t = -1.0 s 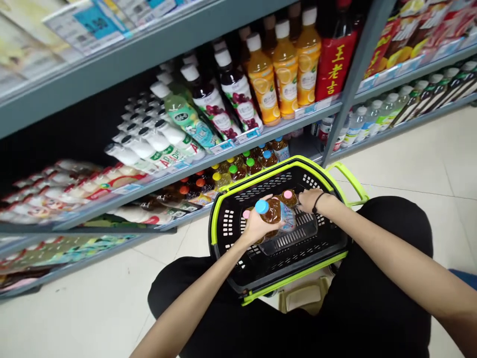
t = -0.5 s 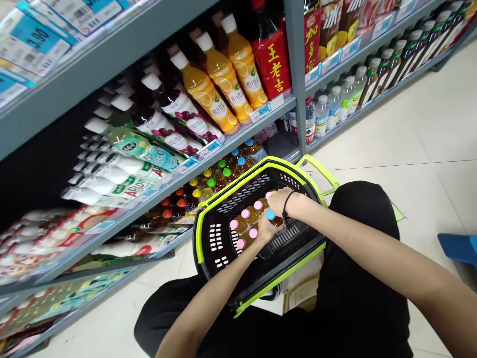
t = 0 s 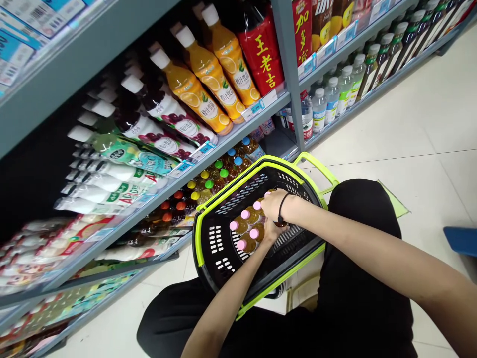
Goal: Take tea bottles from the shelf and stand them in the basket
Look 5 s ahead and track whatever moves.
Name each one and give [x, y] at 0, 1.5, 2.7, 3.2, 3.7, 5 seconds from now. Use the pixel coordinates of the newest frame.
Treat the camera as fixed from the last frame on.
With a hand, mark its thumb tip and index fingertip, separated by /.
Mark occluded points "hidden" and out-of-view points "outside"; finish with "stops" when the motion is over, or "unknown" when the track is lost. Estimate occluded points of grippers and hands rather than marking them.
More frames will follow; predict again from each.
blue-capped jasmine tea bottle: [279, 228] hidden [267, 223] stops
blue-capped jasmine tea bottle: hidden hidden hidden hidden [274, 142] [221, 228]
left hand: [288, 221]/[281, 213] [269, 226]/[271, 223] [237, 272]/[242, 265] [235, 265]/[244, 259] [220, 281]/[235, 257] [230, 253]/[212, 213]
right hand: [274, 217]/[270, 213] [256, 228]/[259, 225] unknown

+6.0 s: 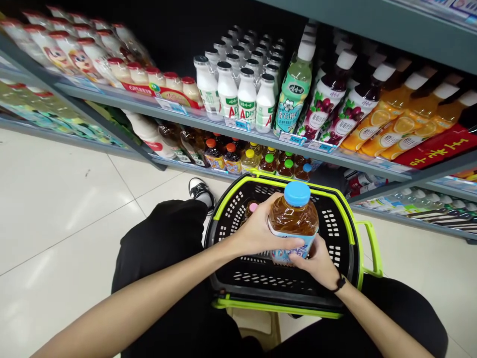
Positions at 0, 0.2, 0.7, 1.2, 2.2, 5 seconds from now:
blue-capped jasmine tea bottle: [294, 225] [294, 226] [302, 230] [318, 232] [295, 214] hidden
left hand: [303, 247]/[297, 206] [303, 248]/[297, 206] [300, 227]/[303, 191] [296, 218]/[300, 188] [285, 197]/[300, 199] [302, 245]/[297, 236]
right hand: [288, 254]/[290, 221] [287, 253]/[290, 222] [312, 243]/[295, 228] [333, 224]/[289, 240] [294, 249]/[313, 210] unknown

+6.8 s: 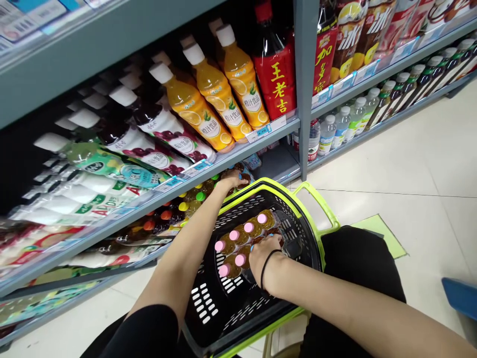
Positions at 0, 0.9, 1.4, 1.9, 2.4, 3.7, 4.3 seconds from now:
blue-capped jasmine tea bottle: hidden [245, 173] [232, 182] [213, 199] [214, 247] [192, 273] [189, 277]
right hand: [256, 267]/[257, 254] [262, 266]/[260, 242] [270, 250]/[269, 239] [260, 229]/[263, 227] [225, 237]/[231, 216] [198, 285]/[213, 261] [197, 286]/[214, 263]

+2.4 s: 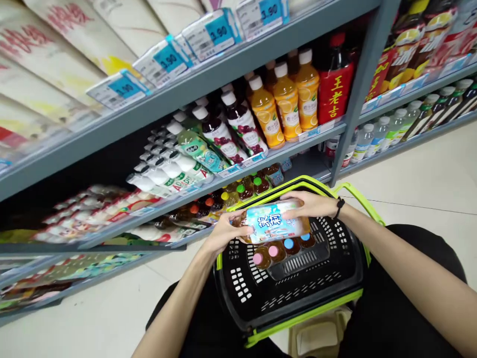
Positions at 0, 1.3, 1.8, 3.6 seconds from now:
blue-capped jasmine tea bottle: [270, 223] [254, 239] [253, 242] [247, 259]
left hand: [253, 229]/[253, 212] [223, 219]/[237, 220] [224, 231]/[236, 220] [236, 258]/[230, 220]
right hand: [282, 214]/[282, 200] [261, 250]/[266, 236] [261, 250]/[266, 238] unknown

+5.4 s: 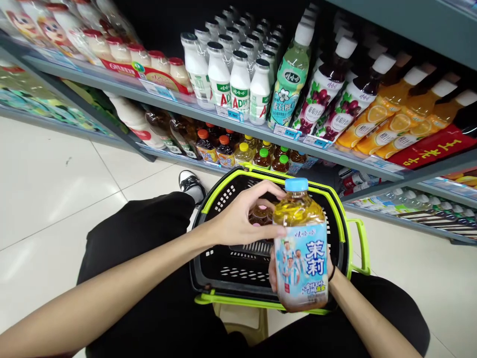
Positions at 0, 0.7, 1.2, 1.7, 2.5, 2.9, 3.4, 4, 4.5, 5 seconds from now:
blue-capped jasmine tea bottle: [300, 249] [294, 222] [288, 212] [277, 215] [274, 210] [268, 206] [264, 210] [270, 213] stops
left hand: [284, 237]/[284, 203] [283, 195]/[273, 182] [276, 186]/[277, 189] [277, 184]/[274, 186] [259, 176]/[265, 176] [246, 172]/[256, 169] [246, 174]/[256, 173] [236, 158]/[264, 165] [238, 161]/[260, 171] [243, 161]/[257, 171]
right hand: [308, 227]/[274, 242] [316, 219]/[271, 231] [319, 223]/[284, 218] [282, 246]/[288, 213] [280, 242]/[303, 213] [304, 230]/[319, 196] [285, 239]/[289, 215] [282, 248]/[303, 219] [282, 248]/[304, 219] [297, 231]/[289, 222]

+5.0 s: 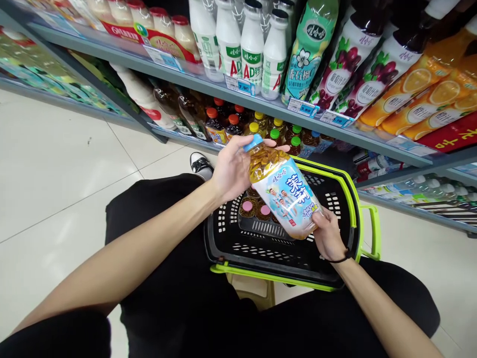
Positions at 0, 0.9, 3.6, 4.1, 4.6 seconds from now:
blue-capped jasmine tea bottle: [283, 191] [290, 202] [261, 233] stops
left hand: [257, 133]/[271, 146] [277, 151]/[282, 158] [258, 238]/[255, 230] [256, 240]/[253, 230] [255, 242]/[251, 230]
right hand: [310, 212]/[301, 203] [315, 228]/[286, 267] unknown

